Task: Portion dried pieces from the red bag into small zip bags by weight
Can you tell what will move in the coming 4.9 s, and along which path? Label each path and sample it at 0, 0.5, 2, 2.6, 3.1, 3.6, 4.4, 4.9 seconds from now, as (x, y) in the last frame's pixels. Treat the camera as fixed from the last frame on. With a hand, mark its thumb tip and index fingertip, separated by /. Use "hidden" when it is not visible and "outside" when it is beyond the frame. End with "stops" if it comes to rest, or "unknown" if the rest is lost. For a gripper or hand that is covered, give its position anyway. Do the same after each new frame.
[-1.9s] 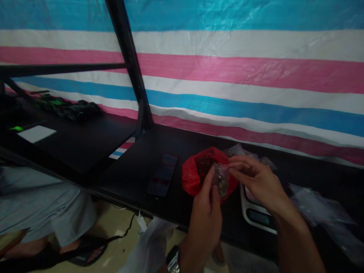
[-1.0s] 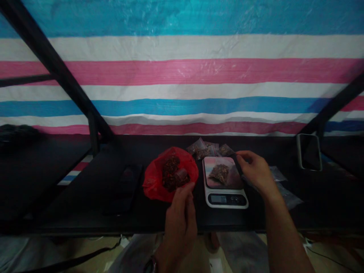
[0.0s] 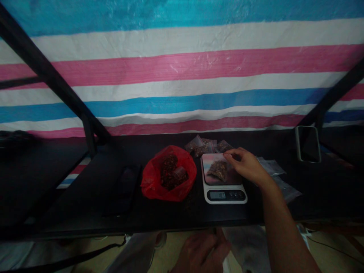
small clear zip bag of dried pieces: (218, 170) (185, 178) (180, 177) (176, 176) (213, 165) (214, 167) (216, 167) (184, 214)
left hand: (212, 246)/(229, 245) (174, 184)/(177, 174) (172, 179)/(176, 175) (168, 186)/(167, 169) (168, 184)/(170, 172) (167, 194)/(169, 185) (164, 198)/(172, 192) (188, 211)/(186, 184)
right hand: (224, 155)/(223, 158) (180, 160)/(181, 159) (169, 164)/(167, 159) (169, 166)/(171, 160) (219, 154)/(219, 155) (232, 150)/(228, 154) (222, 152)/(220, 156) (180, 191)/(180, 197)

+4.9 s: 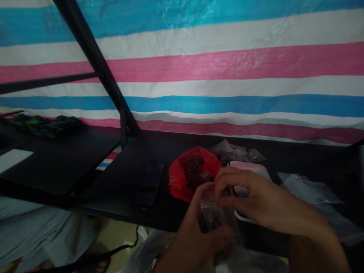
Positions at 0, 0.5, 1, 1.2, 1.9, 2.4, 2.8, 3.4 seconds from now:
small clear zip bag of dried pieces: (219, 226) (191, 212) (191, 208) (189, 205) (193, 192) (191, 190) (192, 190) (192, 198)
small clear plastic scoop cup: (205, 178) (205, 178) (204, 174) (203, 176) (199, 175) (195, 183) (199, 175) hidden
left hand: (232, 226)/(220, 192) (198, 205)/(197, 208) (192, 202)/(195, 202) (193, 199)/(195, 201) (199, 186)/(194, 182) (195, 187)/(194, 182) (196, 181)/(194, 184) (201, 188)/(189, 185)
right hand: (218, 199)/(219, 206) (203, 176)/(203, 177) (202, 176)/(198, 173) (199, 180)/(194, 178) (199, 172)/(197, 170) (193, 191)/(189, 185) (197, 173)/(199, 172) (195, 195)/(188, 186)

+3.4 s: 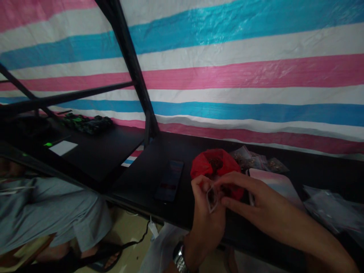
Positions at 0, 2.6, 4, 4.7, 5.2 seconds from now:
small clear zip bag of dried pieces: (212, 199) (272, 186) (269, 185) (271, 186) (241, 204)
right hand: (219, 195)/(212, 186) (309, 169)/(304, 167) (280, 171)/(273, 170) (282, 171)/(276, 169) (244, 188)/(243, 180)

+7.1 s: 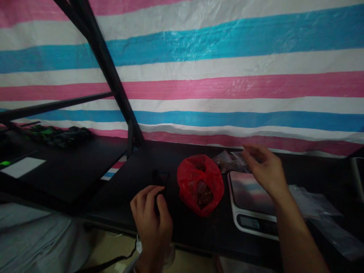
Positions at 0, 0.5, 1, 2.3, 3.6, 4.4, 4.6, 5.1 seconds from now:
left hand: (159, 195)/(163, 189) (163, 183)/(154, 173) (163, 185)/(152, 170) (145, 197)/(151, 198) (139, 203)/(148, 197) (225, 227)/(234, 233) (202, 194)/(207, 187) (194, 188)/(194, 180)
right hand: (244, 150)/(246, 145) (249, 156)/(251, 151) (259, 157)/(263, 151) (263, 159)/(265, 152) (273, 161)/(274, 153) (250, 166)/(246, 164) (221, 171)/(216, 172) (276, 187)/(287, 190)

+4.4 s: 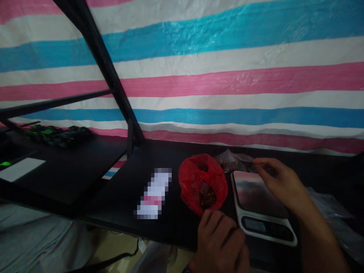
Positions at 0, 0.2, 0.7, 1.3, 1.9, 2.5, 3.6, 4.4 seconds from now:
small clear plastic scoop cup: (205, 188) (205, 188) (205, 188) (205, 188) (205, 188) hidden hidden (206, 174)
small clear zip bag: (321, 205) (321, 205) (295, 196) (316, 195) (259, 232) (214, 222) (184, 198) (148, 199)
left hand: (231, 231)/(241, 238) (205, 195)/(211, 188) (197, 189)/(196, 181) (219, 209)/(227, 202) (248, 220)/(250, 197) (208, 207)/(218, 190) (199, 186)/(197, 187) (176, 170)/(179, 175)
right hand: (256, 165)/(251, 163) (226, 171)/(220, 172) (283, 188)/(295, 190) (320, 180)/(310, 180) (241, 198)/(233, 193) (218, 202)/(210, 185) (208, 192)/(204, 187) (206, 173)/(205, 169)

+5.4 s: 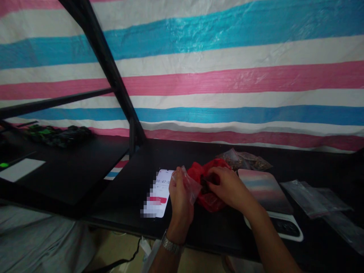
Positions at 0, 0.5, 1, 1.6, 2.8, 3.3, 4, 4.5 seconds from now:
small clear plastic scoop cup: (209, 180) (212, 177) (211, 184) (220, 178) (217, 176) (211, 171) (208, 165) (208, 177)
small clear zip bag: (190, 185) (176, 191) (189, 208) (194, 214) (214, 195) (205, 178) (190, 177) (194, 189)
left hand: (182, 164)/(184, 172) (187, 180)/(174, 180) (186, 208)/(186, 196) (199, 200)/(195, 196) (213, 188)/(211, 180) (209, 176)/(209, 170) (199, 171)/(194, 170) (191, 190)/(192, 183)
right hand: (210, 181)/(206, 179) (214, 180)/(210, 178) (214, 187)/(209, 183) (221, 182)/(217, 179) (219, 177)/(217, 177) (217, 172)/(216, 167) (210, 173)/(208, 165) (209, 180)/(206, 176)

